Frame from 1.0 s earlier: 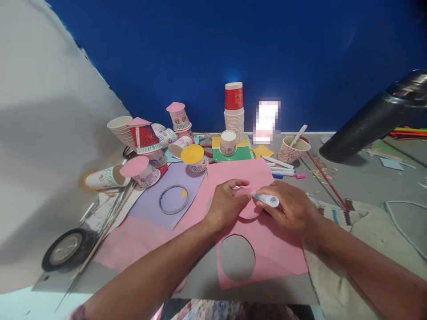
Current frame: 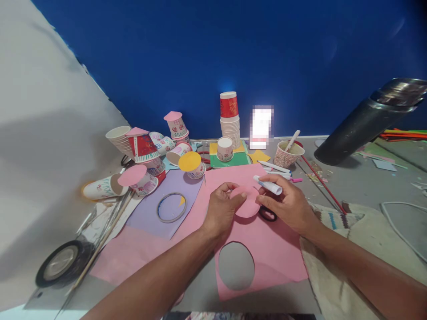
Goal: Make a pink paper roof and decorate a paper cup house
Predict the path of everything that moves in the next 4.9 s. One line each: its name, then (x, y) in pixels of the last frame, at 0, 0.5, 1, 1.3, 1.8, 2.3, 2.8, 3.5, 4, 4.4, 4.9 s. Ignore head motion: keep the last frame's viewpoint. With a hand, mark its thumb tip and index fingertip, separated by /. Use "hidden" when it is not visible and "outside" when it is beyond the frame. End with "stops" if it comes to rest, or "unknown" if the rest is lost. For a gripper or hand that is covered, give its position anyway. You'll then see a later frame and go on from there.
pink paper circle roof: (246, 202) (253, 201) (252, 207) (252, 209) (254, 213) (257, 215) (253, 204) (253, 212) (252, 212) (253, 199) (254, 198)
white and blue glue pen: (268, 185) (271, 184) (268, 190) (267, 191) (265, 190) (267, 190) (276, 181) (268, 189) stops
left hand: (254, 194)/(240, 190) (249, 192)/(242, 196) (252, 196)/(251, 194) (250, 198)/(248, 202) (251, 201)/(249, 206) (257, 202)/(255, 203) (251, 196)/(244, 203) (255, 201)/(253, 207) (254, 199)/(256, 207) (252, 198)/(255, 195) (251, 202)/(253, 198)
right hand: (257, 195)/(258, 181) (262, 193)/(261, 180) (259, 198)/(256, 187) (259, 200)/(255, 189) (256, 201)/(253, 188) (260, 200)/(255, 188) (268, 185)/(262, 176) (259, 199)/(253, 187) (259, 199)/(251, 187) (259, 201)/(249, 184) (265, 198)/(253, 188)

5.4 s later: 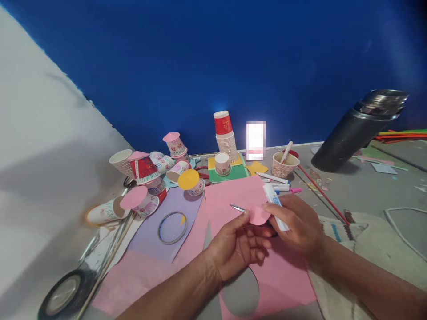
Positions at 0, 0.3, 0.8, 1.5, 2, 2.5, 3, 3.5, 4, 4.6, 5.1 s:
pink paper circle roof: (258, 214) (257, 213) (262, 216) (259, 212) (261, 204) (259, 220) (246, 217) (249, 220) stops
white and blue glue pen: (276, 206) (277, 198) (274, 196) (276, 196) (283, 190) (272, 198) (284, 202) (267, 219) (264, 227) (260, 227) (281, 207)
left hand: (250, 208)/(268, 233) (255, 215)/(251, 220) (263, 221)/(254, 229) (260, 219)/(253, 224) (249, 212)/(246, 207) (243, 218)/(257, 211) (241, 216)/(231, 218) (249, 221)/(247, 205) (246, 213)/(242, 198) (249, 213)/(248, 203) (243, 218)/(242, 201)
right hand: (270, 213)/(258, 209) (272, 205)/(263, 198) (266, 206)/(265, 194) (270, 198)/(267, 193) (273, 196)/(275, 188) (266, 199)/(261, 196) (276, 205)/(273, 198) (260, 223)/(254, 212) (260, 228)/(250, 221) (262, 226)/(250, 219) (273, 208)/(270, 205)

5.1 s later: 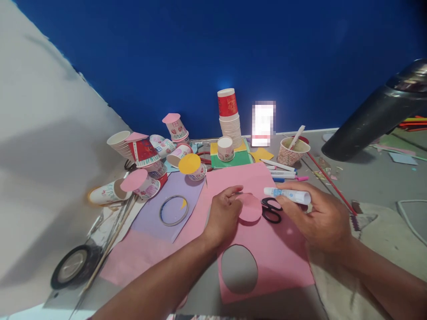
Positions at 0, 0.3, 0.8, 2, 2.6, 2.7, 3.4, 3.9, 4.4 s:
pink paper circle roof: (249, 207) (249, 207) (249, 212) (253, 197) (251, 203) (252, 202) (253, 202) (256, 205) (253, 207)
white and blue glue pen: (288, 195) (271, 211) (263, 213) (264, 207) stops
left hand: (245, 205)/(244, 188) (245, 208)/(244, 190) (250, 211)/(252, 193) (256, 207)/(253, 193) (254, 199)/(256, 206) (256, 203)/(253, 209) (256, 206)/(258, 212) (255, 197)/(257, 217) (254, 196)/(259, 213)
right hand: (279, 195)/(276, 193) (264, 211)/(261, 207) (265, 213)/(254, 208) (269, 208)/(253, 203) (270, 211)/(250, 204) (270, 211)/(250, 202) (269, 207)/(254, 201) (263, 209)/(256, 201) (265, 209)/(254, 202)

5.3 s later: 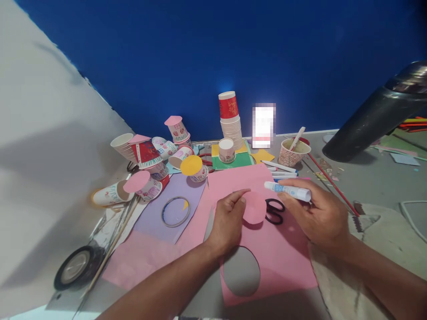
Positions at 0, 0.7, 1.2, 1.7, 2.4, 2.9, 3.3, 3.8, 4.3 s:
white and blue glue pen: (288, 191) (281, 191) (284, 189) (296, 176) (292, 180) (291, 182) (298, 178) (311, 170) (309, 184)
white printed paper cup: (227, 151) (227, 151) (225, 150) (239, 153) (241, 181) (259, 193) (271, 188) (278, 185) (270, 189)
left hand: (247, 201)/(255, 193) (239, 179)/(230, 167) (235, 154)/(221, 144) (232, 149)/(230, 145) (245, 180)/(238, 167) (254, 186)/(250, 176) (251, 191)/(241, 178) (262, 186)/(263, 195) (254, 177)/(246, 187)
right hand: (279, 191)/(276, 187) (277, 193)/(272, 187) (279, 190)/(272, 185) (295, 177)/(285, 175) (288, 182)/(282, 178) (288, 186)/(281, 182) (292, 182)/(285, 178) (307, 169)/(300, 167) (305, 186)/(299, 182)

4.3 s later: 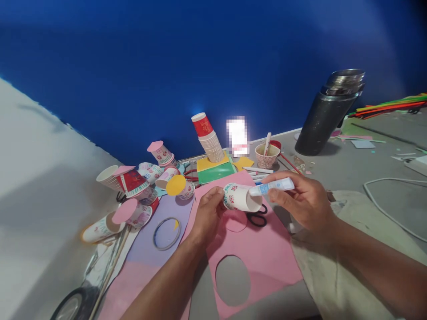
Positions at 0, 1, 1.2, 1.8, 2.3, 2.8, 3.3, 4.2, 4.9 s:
white and blue glue pen: (272, 187) (276, 183) (272, 191) (274, 183) (273, 197) (276, 187) (275, 186) (277, 195) (274, 188)
white printed paper cup: (242, 197) (235, 193) (234, 193) (241, 197) (238, 197) (243, 206) (245, 207) (237, 197) (246, 204)
right hand: (268, 189)/(265, 186) (271, 184)/(268, 187) (266, 192)/(262, 193) (269, 185)/(264, 182) (267, 198)/(261, 199) (273, 189)/(267, 191) (271, 190)/(267, 188) (273, 194)/(272, 200) (268, 191)/(265, 188)

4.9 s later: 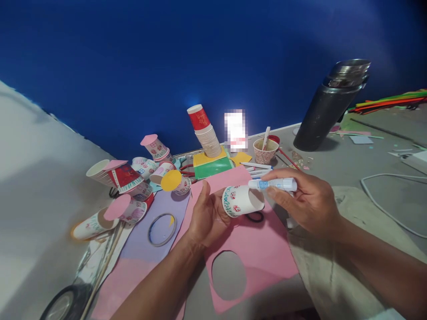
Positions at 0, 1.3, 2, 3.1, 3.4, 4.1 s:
pink paper circle roof: (234, 222) (234, 222) (234, 222) (222, 199) (219, 206) (230, 209)
white and blue glue pen: (273, 184) (277, 193) (254, 185) hidden hidden hidden
white printed paper cup: (243, 200) (237, 194) (201, 179) (219, 215) (219, 218) (227, 219)
left hand: (210, 177)/(242, 184) (206, 177)/(238, 180) (161, 168)/(186, 158) (198, 204)/(222, 198) (199, 205)/(223, 197) (208, 205)/(223, 198)
right hand: (267, 187)/(263, 184) (271, 194)/(270, 197) (247, 187)/(250, 185) (238, 199)/(234, 202) (234, 215)/(230, 217) (235, 208)/(219, 192)

